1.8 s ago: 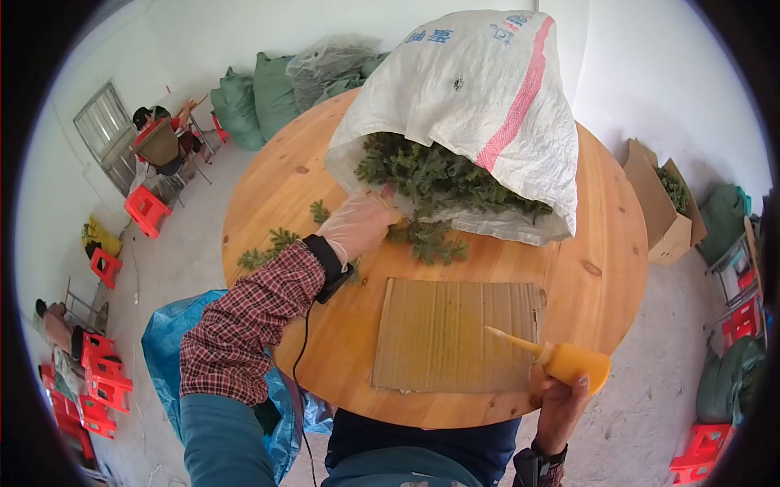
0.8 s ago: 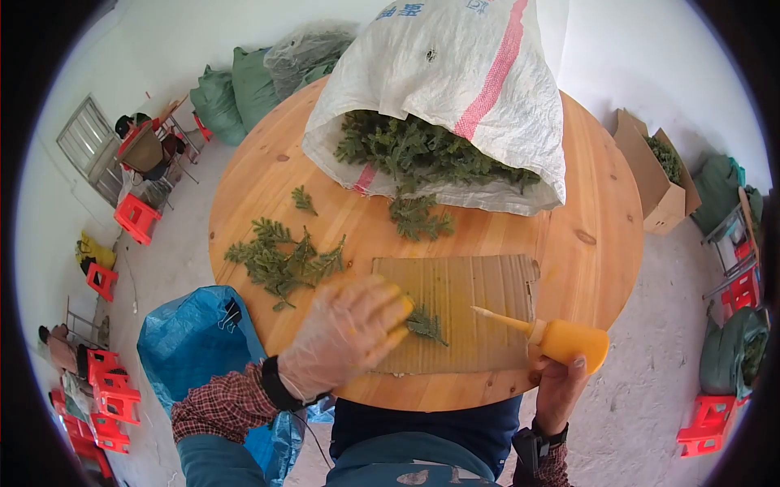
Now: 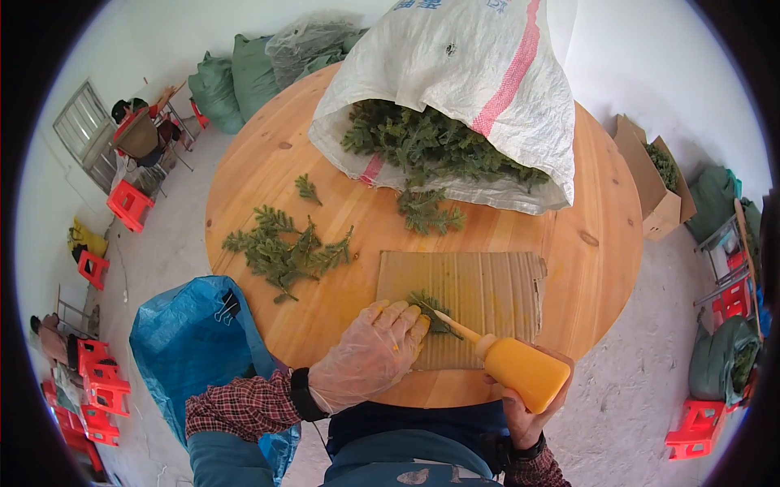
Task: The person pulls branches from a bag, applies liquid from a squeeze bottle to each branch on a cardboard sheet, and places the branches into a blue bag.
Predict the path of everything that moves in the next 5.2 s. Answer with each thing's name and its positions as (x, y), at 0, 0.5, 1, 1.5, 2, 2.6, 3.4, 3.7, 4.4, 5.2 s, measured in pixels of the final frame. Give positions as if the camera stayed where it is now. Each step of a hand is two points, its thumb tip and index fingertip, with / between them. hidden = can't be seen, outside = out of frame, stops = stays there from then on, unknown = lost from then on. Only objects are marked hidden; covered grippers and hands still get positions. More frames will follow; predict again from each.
orange squeeze bottle: (525, 371) (531, 384) (547, 398) (562, 398) (587, 357) (592, 333) (591, 334) (589, 334) (554, 366) (499, 386)
green sprig: (431, 312) (431, 310) (434, 311) (436, 312) (434, 331) hidden hidden hidden hidden hidden
green sprig: (420, 209) (420, 209) (420, 209) (420, 209) (420, 209) (420, 209) (411, 248) (406, 315) (414, 316) (419, 316)
left hand: (409, 350)/(419, 321) (408, 351)/(419, 320) (408, 351)/(420, 319) (410, 351)/(421, 320) (412, 336)/(426, 305) (360, 215)/(355, 194) (402, 276)/(405, 254) (413, 371)/(424, 349) (400, 345)/(392, 313) (408, 331)/(389, 296)
right hand: (502, 396)/(540, 350) (496, 405)/(554, 363) (523, 421)/(565, 375) (546, 417)/(576, 376) (604, 369)/(588, 343) (612, 351)/(598, 323) (609, 349)/(596, 322) (607, 347)/(594, 321) (553, 387)/(559, 347) (464, 412)/(524, 361)

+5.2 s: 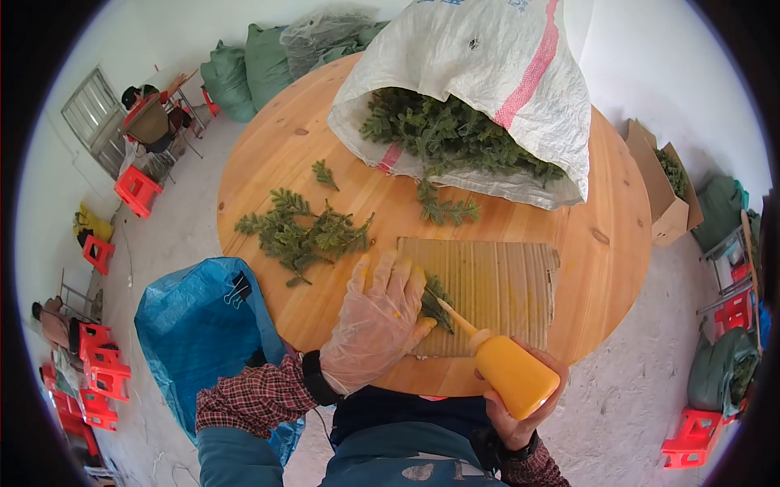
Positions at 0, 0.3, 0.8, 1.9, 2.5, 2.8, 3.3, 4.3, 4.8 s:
orange squeeze bottle: (514, 374) (516, 376) (508, 384) (508, 376) (524, 397) (533, 406) (596, 364) (596, 316) (596, 316)
green sprig: (435, 302) (434, 301) (436, 300) (435, 299) (437, 300) (438, 300) (345, 274) stops
green sprig: (455, 212) (455, 212) (455, 212) (455, 212) (455, 212) (455, 212) (455, 212) (465, 216) (473, 268)
left hand: (424, 317)/(408, 281) (425, 325)/(414, 282) (425, 324)/(412, 284) (426, 322)/(412, 283) (427, 323)/(412, 283) (426, 323)/(413, 285) (427, 312)/(443, 266) (449, 216)/(457, 197) (458, 281)/(460, 276)
right hand: (479, 399)/(539, 350) (480, 403)/(539, 352) (468, 408)/(530, 361) (469, 401)/(530, 355) (489, 420)/(545, 374) (492, 430)/(554, 387) (607, 382)/(592, 351) (617, 328)/(595, 305) (618, 326)/(596, 304)

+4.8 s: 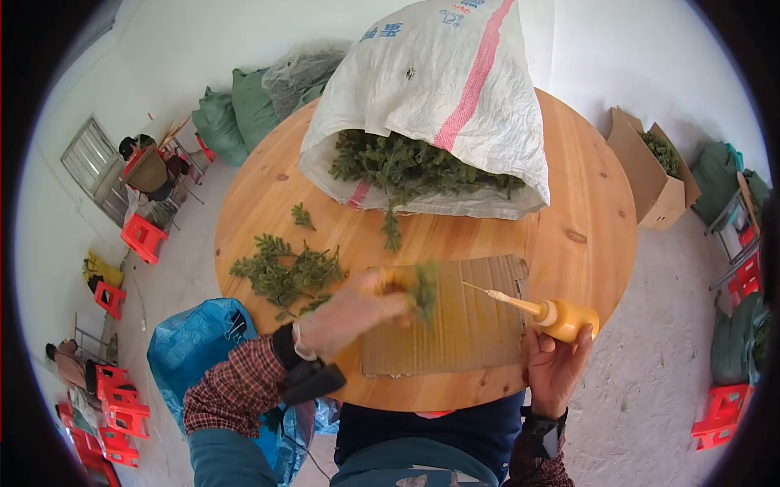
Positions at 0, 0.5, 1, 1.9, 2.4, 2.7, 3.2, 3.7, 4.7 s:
orange squeeze bottle: (568, 320) (565, 320) (565, 321) (557, 330) (524, 410) (493, 425) (465, 420) (471, 428) (480, 429)
green sprig: (424, 290) (415, 323) (405, 331) (419, 338) (414, 329) stops
left hand: (410, 303)/(415, 298) (384, 321)/(392, 298) (375, 356)/(396, 339) (412, 339)/(409, 317) (415, 352)/(407, 308) (416, 357)/(402, 301) stops
right hand: (593, 328)/(567, 308) (590, 329)/(563, 310) (589, 328)/(563, 310) (577, 343)/(560, 316) (505, 438)/(539, 385) (453, 455)/(522, 401) (423, 440)/(489, 403) (432, 449)/(496, 414) (439, 451)/(506, 411)

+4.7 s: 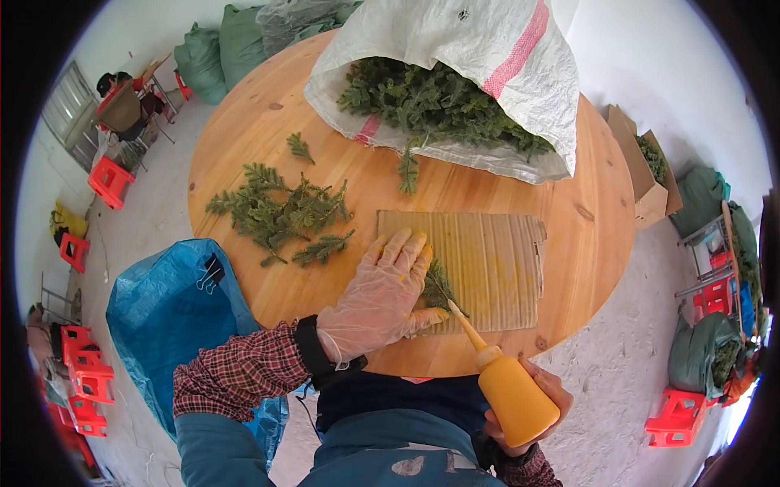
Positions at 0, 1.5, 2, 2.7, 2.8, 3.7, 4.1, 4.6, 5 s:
orange squeeze bottle: (516, 397) (541, 407) (606, 347) (593, 276) (594, 275) (586, 278) (578, 287) (557, 315) (547, 317)
green sprig: (438, 286) (444, 289) (447, 297) hidden hidden (351, 202) stops
green sprig: (407, 170) (407, 170) (407, 170) (407, 170) (407, 163) (456, 269) (449, 263) (443, 261) (441, 259)
left hand: (440, 317)/(423, 251) (440, 318)/(423, 251) (433, 311)/(444, 270) (402, 187)/(382, 167) (405, 183)/(387, 162) (402, 282)/(430, 243) (425, 314)/(438, 273) (419, 313)/(429, 276) (423, 312)/(430, 275)
right hand: (472, 423)/(541, 378) (495, 431)/(564, 388) (621, 367)/(608, 333) (615, 287)/(596, 267) (615, 286)/(595, 266) (609, 288)/(589, 267) (594, 299)/(574, 278) (557, 334)/(560, 299) (538, 337)/(549, 301)

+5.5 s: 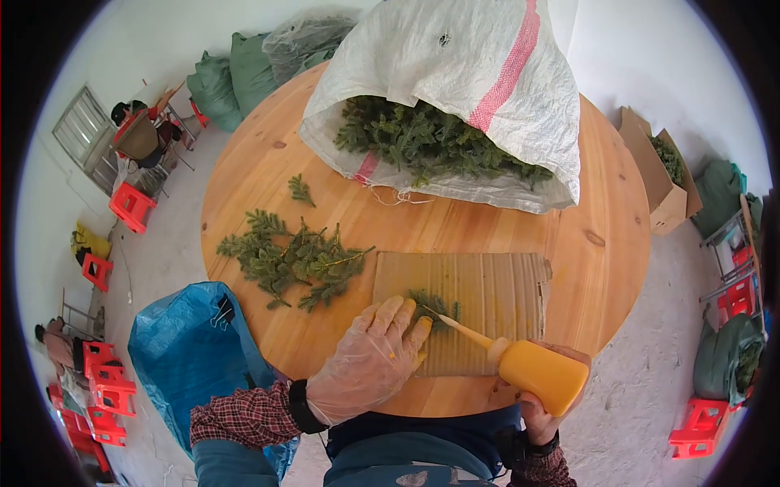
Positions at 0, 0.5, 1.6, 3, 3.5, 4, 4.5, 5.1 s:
orange squeeze bottle: (541, 374) (543, 380) (559, 388) (595, 317) (600, 317) (595, 318) stops
green sprig: hidden hidden hidden hidden (436, 188) (426, 343) (413, 353) (415, 352)
right hand: (515, 399)/(560, 349) (512, 399)/(563, 357) (532, 409)/(577, 368) (618, 330)/(599, 305) (621, 327)/(600, 306) (619, 326)/(596, 305) (613, 325)/(589, 304) (613, 326)/(589, 306)

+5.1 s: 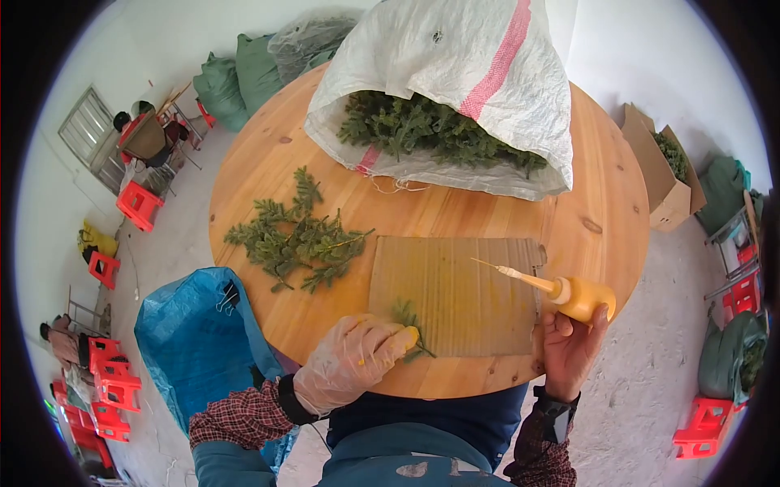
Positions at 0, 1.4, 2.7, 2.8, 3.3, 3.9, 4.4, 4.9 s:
orange squeeze bottle: (585, 300) (526, 403) (476, 403) (474, 401) (475, 407) (490, 427) (494, 436) (497, 438)
green sprig: (411, 330) (423, 315) stops
left hand: (389, 353)/(411, 333) (418, 337)/(405, 283) stops
right hand: (608, 307)/(584, 288) (502, 429)/(548, 378) (431, 423)/(504, 381) (431, 425)/(504, 380) (431, 430)/(503, 386) (443, 442)/(516, 410) (443, 452)/(520, 417) (448, 455)/(522, 416)

